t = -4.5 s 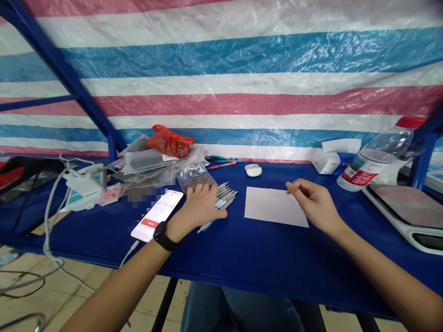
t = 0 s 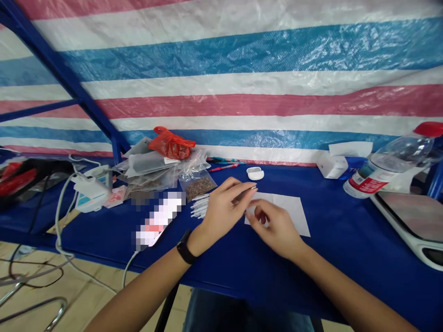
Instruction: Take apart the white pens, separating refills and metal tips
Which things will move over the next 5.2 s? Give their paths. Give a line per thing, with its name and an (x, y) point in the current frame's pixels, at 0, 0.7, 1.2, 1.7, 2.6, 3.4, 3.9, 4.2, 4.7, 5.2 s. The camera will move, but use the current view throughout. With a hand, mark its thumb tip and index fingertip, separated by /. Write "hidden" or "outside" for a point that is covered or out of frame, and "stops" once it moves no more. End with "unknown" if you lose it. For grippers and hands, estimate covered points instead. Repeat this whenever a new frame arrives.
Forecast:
white pen (barrel): (239, 196) (270, 204) (264, 206) (269, 204) (266, 212) (264, 212) (263, 213) (265, 216) (257, 208) (244, 194)
grey pen grip with metal tip: hidden (289, 192) (285, 193) (281, 196) (279, 196) (277, 195) (286, 189) (312, 181) (299, 190) (272, 203)
black ink refill: hidden hidden hidden hidden hidden hidden (274, 202) (279, 204) (272, 200) (257, 185)
left hand: (250, 192)/(256, 186) (263, 195)/(262, 209) (251, 189)/(253, 196) (269, 204)/(269, 213) (275, 203)/(272, 211) (275, 202)/(268, 211) (273, 202)/(273, 212) (275, 206)/(277, 217) (266, 200)/(267, 209) (251, 189)/(253, 193)
right hand: (249, 211)/(247, 213) (293, 179)/(291, 196) (289, 181)/(288, 194) (273, 193)/(278, 204) (271, 198)/(275, 185) (274, 196)/(273, 182) (283, 190)/(285, 178) (304, 178)/(309, 176) (286, 187)/(298, 186) (263, 208)/(268, 206)

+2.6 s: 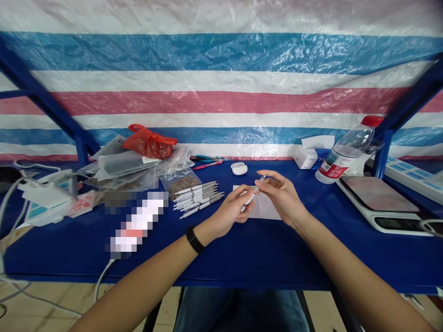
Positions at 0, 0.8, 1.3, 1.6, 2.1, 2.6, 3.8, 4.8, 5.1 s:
white pen (barrel): (250, 197) (248, 197) (246, 199) (248, 201) (241, 196) (228, 185) (237, 215) (244, 231) (241, 235)
grey pen grip with metal tip: (261, 181) (258, 180) (264, 174) (286, 164) (275, 175) (254, 192) (266, 188) (251, 230) (251, 230)
black ink refill: hidden hidden (256, 186) (260, 188) (255, 186) (240, 174) (262, 210) (254, 249) (254, 249)
left hand: (258, 188)/(256, 197) (257, 187)/(252, 198) (256, 188)/(256, 197) (258, 192)/(261, 202) (249, 188)/(251, 197) (235, 179)/(237, 184) (249, 197)/(247, 200) (244, 214)/(244, 213) (243, 212)/(245, 210)
right hand: (253, 184)/(257, 173) (256, 181)/(255, 170) (263, 175)/(265, 165) (281, 163)/(286, 161) (267, 173)/(277, 172) (248, 198)/(253, 195) (262, 191)/(268, 191) (248, 213)/(258, 212) (250, 197)/(259, 202)

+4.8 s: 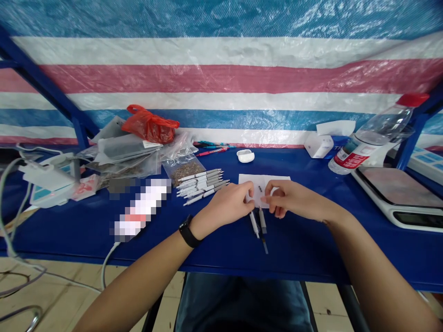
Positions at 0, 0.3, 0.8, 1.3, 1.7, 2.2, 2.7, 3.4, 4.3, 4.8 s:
white pen (barrel): hidden hidden hidden (246, 184) (261, 176) (266, 193) (261, 194) (260, 189) (259, 200) (257, 191)
grey pen grip with metal tip: hidden hidden hidden hidden (275, 169) (280, 177) (277, 169) (274, 169) (306, 151) (286, 167)
left hand: (251, 203)/(251, 202) (250, 201)/(251, 199) (219, 189)/(220, 188) (243, 185)/(242, 188) (258, 180)/(260, 180) (273, 186)/(273, 201) (272, 182)/(275, 197) (266, 178)/(276, 189) (273, 188)/(280, 195) (267, 185)/(275, 193)
right hand: (256, 202)/(267, 201) (259, 185)/(268, 191) (263, 177)/(272, 186) (249, 181)/(257, 193) (276, 159)/(277, 180) (284, 162)/(284, 185) (281, 160)/(272, 165) (272, 168)/(273, 155) (305, 145)/(306, 148) (276, 164)/(290, 164)

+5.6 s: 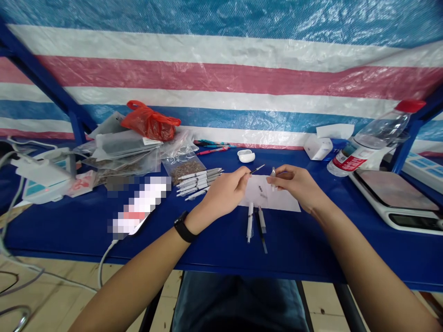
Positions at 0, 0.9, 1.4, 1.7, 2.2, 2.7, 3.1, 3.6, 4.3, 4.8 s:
white pen (barrel): (242, 180) (241, 217) (247, 221) (247, 221) (246, 221) (246, 222) (245, 222) (246, 219) (244, 219) (245, 225)
grey pen grip with metal tip: (273, 175) (280, 180) (271, 190) (262, 196) (263, 196) (263, 198) (266, 193) (275, 177) (277, 201) (265, 219)
black ink refill: (256, 171) (276, 207) (274, 233) stops
left hand: (246, 177)/(249, 182) (251, 200)/(249, 201) (254, 206)/(252, 202) (251, 206)/(253, 201) (251, 206)/(253, 201) (251, 207)/(252, 202) (252, 207)/(252, 200) (247, 192)/(249, 192) (246, 193)/(247, 194) (221, 180)/(217, 179)
right hand: (262, 180)/(272, 178) (271, 188)/(279, 185) (262, 194)/(270, 199) (256, 201)/(266, 205) (258, 201)/(269, 204) (259, 204)/(270, 206) (261, 195)/(275, 200) (266, 180)/(276, 188) (261, 194)/(282, 215) (256, 194)/(276, 216)

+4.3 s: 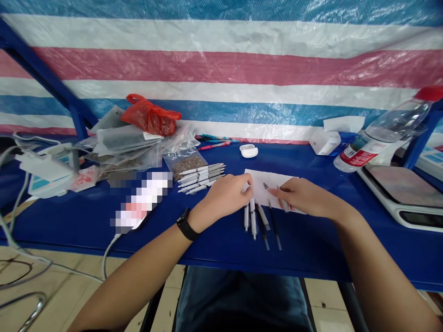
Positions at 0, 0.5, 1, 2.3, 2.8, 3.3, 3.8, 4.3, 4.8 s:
grey pen grip with metal tip: (281, 197) (267, 215) stops
white pen (barrel): hidden hidden (218, 193) (264, 179) (265, 184) (265, 183) (265, 181) (260, 186) (258, 183)
grey pen grip with metal tip: hidden hidden (230, 189) (286, 162) (286, 166) (286, 166) (284, 163) (308, 150) (286, 170)
left hand: (248, 189)/(249, 189) (222, 176)/(219, 175) (224, 190)/(218, 189) (275, 176)/(268, 191) (274, 177)/(271, 186) (275, 176)/(271, 185) (273, 175)/(270, 183) (273, 177)/(279, 187) (272, 176)/(274, 188)
right hand: (264, 189)/(286, 211) (258, 189)/(280, 212) (268, 175)/(278, 198) (280, 163)/(276, 160) (280, 165)/(280, 148) (280, 166)/(280, 147) (281, 164)/(284, 154) (311, 145)/(318, 137) (285, 158)/(289, 157)

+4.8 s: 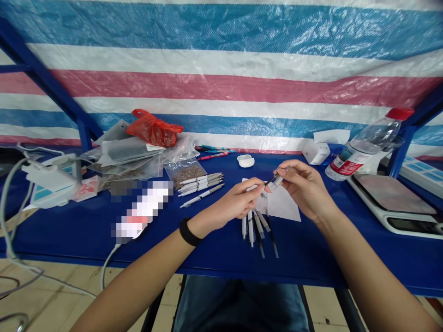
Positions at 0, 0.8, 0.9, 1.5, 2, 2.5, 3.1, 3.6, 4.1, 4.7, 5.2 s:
white pen (barrel): (253, 192) (243, 187) (242, 187) (242, 189) (241, 190) (244, 193) (242, 195) (240, 219) stops
grey pen grip with metal tip: (278, 180) (268, 193) (268, 192) (268, 214) (266, 219) stops
black ink refill: (269, 183) (261, 175) (261, 175) (261, 176) (261, 177) (267, 177) (268, 195) (255, 223) (257, 230) (256, 235) (256, 235)
left hand: (266, 185)/(269, 196) (252, 182)/(253, 186) (252, 182)/(253, 186) (251, 184)/(253, 188) (252, 185)/(253, 191) (258, 187)/(258, 193) (248, 191)/(249, 198) (245, 199)/(247, 203) (244, 198)/(244, 203) (218, 184)/(219, 186) (220, 191)/(224, 186)
right hand: (276, 169)/(281, 168) (258, 192)/(264, 195) (258, 189)/(265, 193) (253, 210)/(265, 207) (257, 188)/(262, 193) (277, 164)/(278, 169) (266, 180)/(275, 182) (248, 209)/(253, 201) (248, 209)/(253, 204) (249, 202)/(254, 204) (250, 199)/(254, 202)

